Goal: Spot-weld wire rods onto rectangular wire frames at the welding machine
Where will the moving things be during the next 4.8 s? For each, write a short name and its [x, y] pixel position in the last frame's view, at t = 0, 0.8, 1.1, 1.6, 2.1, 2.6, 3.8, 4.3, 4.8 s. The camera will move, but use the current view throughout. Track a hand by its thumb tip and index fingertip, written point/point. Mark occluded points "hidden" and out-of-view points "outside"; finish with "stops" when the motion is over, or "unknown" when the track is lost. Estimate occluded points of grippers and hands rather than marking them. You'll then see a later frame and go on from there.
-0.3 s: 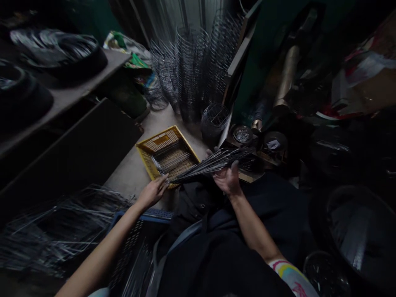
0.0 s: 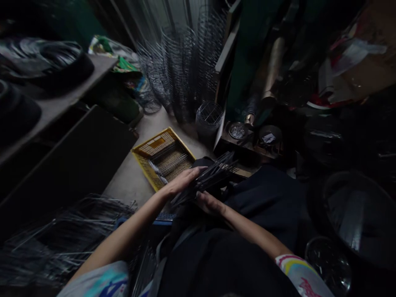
bundle of rectangular wire frames: [205, 176] [208, 186] [205, 187] [196, 194] [196, 197] [200, 188] stops
rectangular wire frame: hidden hidden hidden hidden hidden [202, 178] [249, 167] [227, 170] [216, 163]
left hand: [201, 171]/[208, 168] [209, 183]/[210, 177] [205, 189]/[206, 178] [196, 184]/[196, 185] [193, 186]/[198, 184] [190, 175]/[189, 176] [214, 181]/[214, 170] [199, 186]/[195, 173] [177, 183]/[174, 172]
right hand: [198, 195]/[184, 188] [219, 208]/[218, 211] [222, 182]/[221, 179] [217, 198]/[207, 192] [217, 179]/[214, 177] [216, 165]/[214, 165] [323, 204]/[329, 208] [328, 204]/[335, 206] [346, 204]/[344, 202]

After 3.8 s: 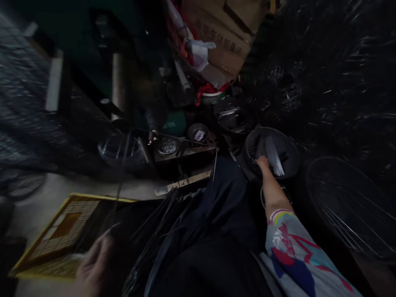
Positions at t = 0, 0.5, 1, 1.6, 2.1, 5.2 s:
rectangular wire frame: [166, 186] [155, 200] [138, 204] [161, 205] [176, 194] [176, 209]
straight wire rod: hidden hidden hidden [199, 184] [184, 188] [199, 183]
left hand: [115, 240]/[116, 224] [119, 250]/[114, 235] [78, 278]/[80, 260] [118, 257]/[118, 234] [116, 258]/[118, 234] outside
right hand: [254, 161]/[258, 161] [255, 159]/[259, 157] [253, 156]/[256, 154] [207, 215]/[200, 190] [194, 224]/[186, 202] [204, 218]/[199, 198]

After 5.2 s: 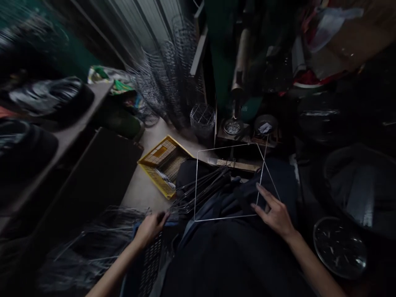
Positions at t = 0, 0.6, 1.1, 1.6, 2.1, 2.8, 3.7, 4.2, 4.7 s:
rectangular wire frame: [234, 181] [222, 181] [232, 178] [227, 174] [228, 171] [229, 169] [230, 167] stops
straight wire rod: [262, 172] [254, 178] [266, 168] [246, 170] [239, 169] [233, 164] stops
left hand: [175, 210]/[169, 221] [187, 210]/[192, 194] [197, 207]/[193, 188] [194, 199]/[190, 182] [193, 197]/[189, 180] stops
right hand: [255, 204]/[257, 185] [247, 211]/[249, 192] [258, 208]/[257, 186] [245, 211]/[241, 189] [239, 209]/[235, 187] [233, 204]/[230, 182] [234, 208]/[229, 186] [234, 213]/[228, 189] [238, 211]/[230, 189]

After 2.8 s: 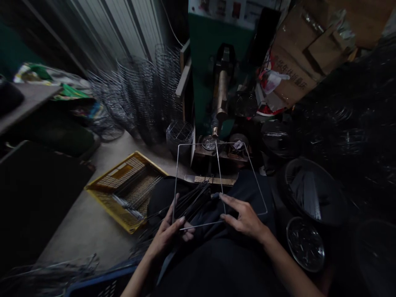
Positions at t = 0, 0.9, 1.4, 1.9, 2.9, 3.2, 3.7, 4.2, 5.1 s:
rectangular wire frame: [217, 183] [218, 181] [217, 182] [220, 180] [221, 178] [223, 177] [222, 176] [214, 133] [211, 115]
straight wire rod: [220, 177] [220, 178] [219, 180] [221, 179] [225, 177] [225, 175] [223, 175] [216, 133] [212, 114]
left hand: [186, 217]/[175, 199] [184, 217]/[175, 199] [185, 219]/[174, 199] [185, 217]/[176, 198] [192, 218]/[181, 193] [191, 216]/[179, 194] [191, 215]/[180, 195] [190, 160]/[181, 146] [190, 133]/[182, 124]
right hand: [223, 218]/[219, 196] [224, 222]/[219, 200] [225, 227]/[217, 202] [228, 225]/[220, 202] [230, 220]/[222, 198] [231, 221]/[223, 198] [230, 219]/[222, 199] [220, 165]/[219, 148] [223, 136]/[224, 126]

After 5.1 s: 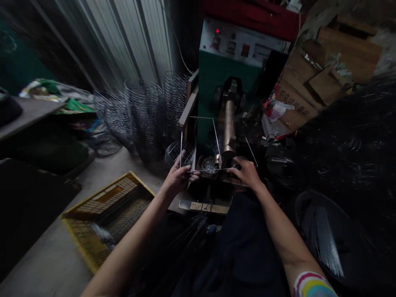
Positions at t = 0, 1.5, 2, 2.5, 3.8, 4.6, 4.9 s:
rectangular wire frame: [217, 145] [234, 205] [233, 194] [233, 187] [220, 186] [214, 179] [215, 176]
straight wire rod: [217, 144] [226, 207] hidden hidden hidden hidden hidden
small metal pin: hidden hidden hidden hidden [227, 185] [221, 176] [220, 173]
right hand: [228, 169]/[230, 157] [307, 253]/[295, 239] [314, 290]/[317, 291] outside [229, 185]/[229, 191] [221, 178]/[222, 182] [222, 176]/[223, 180]

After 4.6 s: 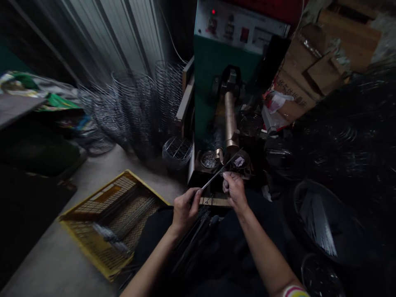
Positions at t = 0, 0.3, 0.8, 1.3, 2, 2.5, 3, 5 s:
rectangular wire frame: [217, 174] [217, 172] [218, 169] [221, 169] [219, 175] [91, 234] [112, 228] hidden
small metal pin: [223, 172] [222, 169] [223, 166] [228, 164] hidden hidden hidden hidden
left hand: [200, 192]/[202, 193] [201, 190]/[203, 190] [202, 186]/[203, 187] [206, 177]/[207, 179] [206, 179]/[206, 183] [41, 247]/[65, 242] [117, 246]/[118, 251] unknown
right hand: [224, 173]/[225, 177] [224, 171]/[226, 175] [224, 168]/[224, 171] [229, 165]/[231, 170] [218, 201]/[219, 206] [204, 237]/[207, 240] [212, 231]/[213, 233] [316, 221]/[314, 221]

